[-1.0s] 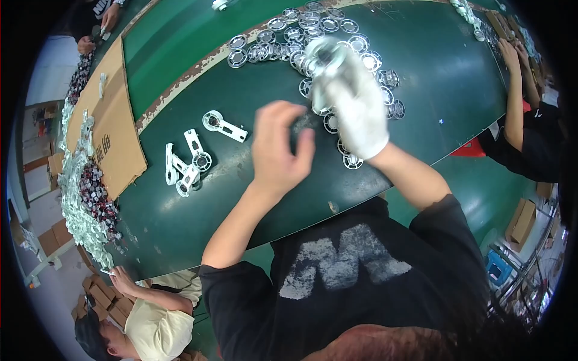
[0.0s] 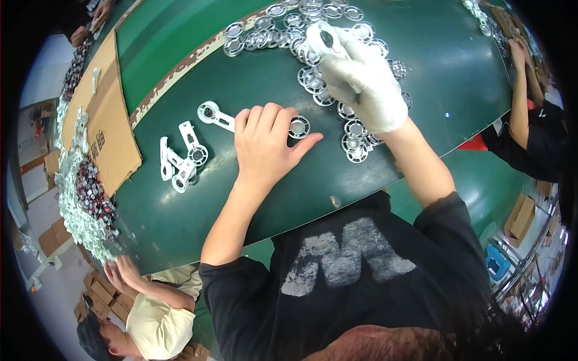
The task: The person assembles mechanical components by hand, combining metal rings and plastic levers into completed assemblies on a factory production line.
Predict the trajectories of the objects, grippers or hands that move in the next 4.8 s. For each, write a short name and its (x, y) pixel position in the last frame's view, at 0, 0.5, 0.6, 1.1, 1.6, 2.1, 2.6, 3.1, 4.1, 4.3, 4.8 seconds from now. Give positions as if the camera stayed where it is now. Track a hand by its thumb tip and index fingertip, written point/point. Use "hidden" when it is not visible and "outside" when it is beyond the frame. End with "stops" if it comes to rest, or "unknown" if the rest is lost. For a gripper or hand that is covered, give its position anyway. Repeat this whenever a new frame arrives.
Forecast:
white plastic lever with round head: (329, 47) (299, 88) (299, 89) (283, 136) (282, 141) (281, 134) (279, 143) (291, 148) (301, 159) (255, 76) outside
chrome spoked ring: (299, 127) (299, 127) (299, 127) (276, 138) (273, 143) (273, 137) (270, 146) hidden hidden hidden (183, 3)
left hand: (312, 136)/(296, 115) (294, 152)/(276, 118) (289, 157)/(288, 123) (297, 152)/(273, 127) (308, 157)/(273, 129) (294, 148)/(275, 118) (292, 156)/(273, 124) (293, 169)/(290, 146) (294, 172)/(295, 137) (220, 59)/(241, 59) (194, 62)/(190, 55)
right hand: (322, 63)/(316, 55) (307, 97)/(300, 71) (307, 98)/(301, 73) (297, 137)/(300, 121) (297, 149)/(295, 130) (301, 147)/(295, 126) (297, 148)/(295, 133) (292, 176)/(301, 157) (278, 173)/(286, 151) (277, 139)/(274, 108) (280, 153)/(270, 126)

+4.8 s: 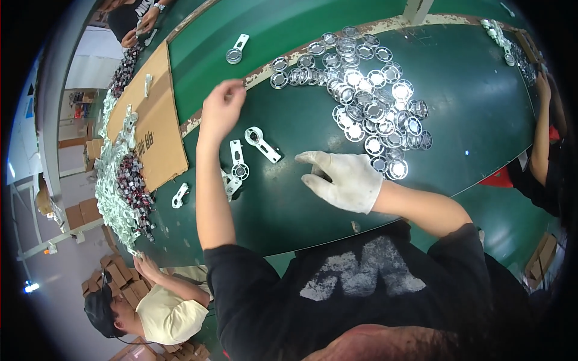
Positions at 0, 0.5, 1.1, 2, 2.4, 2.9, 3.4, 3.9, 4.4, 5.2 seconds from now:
white plastic lever with round head: (262, 144) (314, 143) (321, 130) (330, 133) (326, 155) (322, 168) (319, 168) (319, 170) (323, 179) (310, 174)
chrome spoked ring: hidden hidden (277, 94) (301, 153) (298, 167) (306, 172) (308, 168) (307, 168) (311, 184) (305, 177)
chrome spoked ring: (279, 80) (279, 80) (277, 94) (280, 107) stops
left hand: (242, 91)/(238, 82) (298, 121)/(296, 123) (284, 101)/(282, 91) (305, 163)/(305, 137) (323, 179)/(297, 154) (325, 182)/(311, 153) (328, 183)/(312, 150) (323, 181)/(309, 150) (323, 192)/(313, 164) (317, 181)/(320, 161)
right hand: (311, 181)/(304, 157) (317, 156)/(316, 135) (323, 146)/(326, 122) (334, 142)/(338, 127) (338, 161)/(334, 146) (331, 171)/(325, 155) (330, 174)/(327, 158) (329, 174)/(326, 158) (322, 188)/(326, 177) (307, 184)/(314, 169)

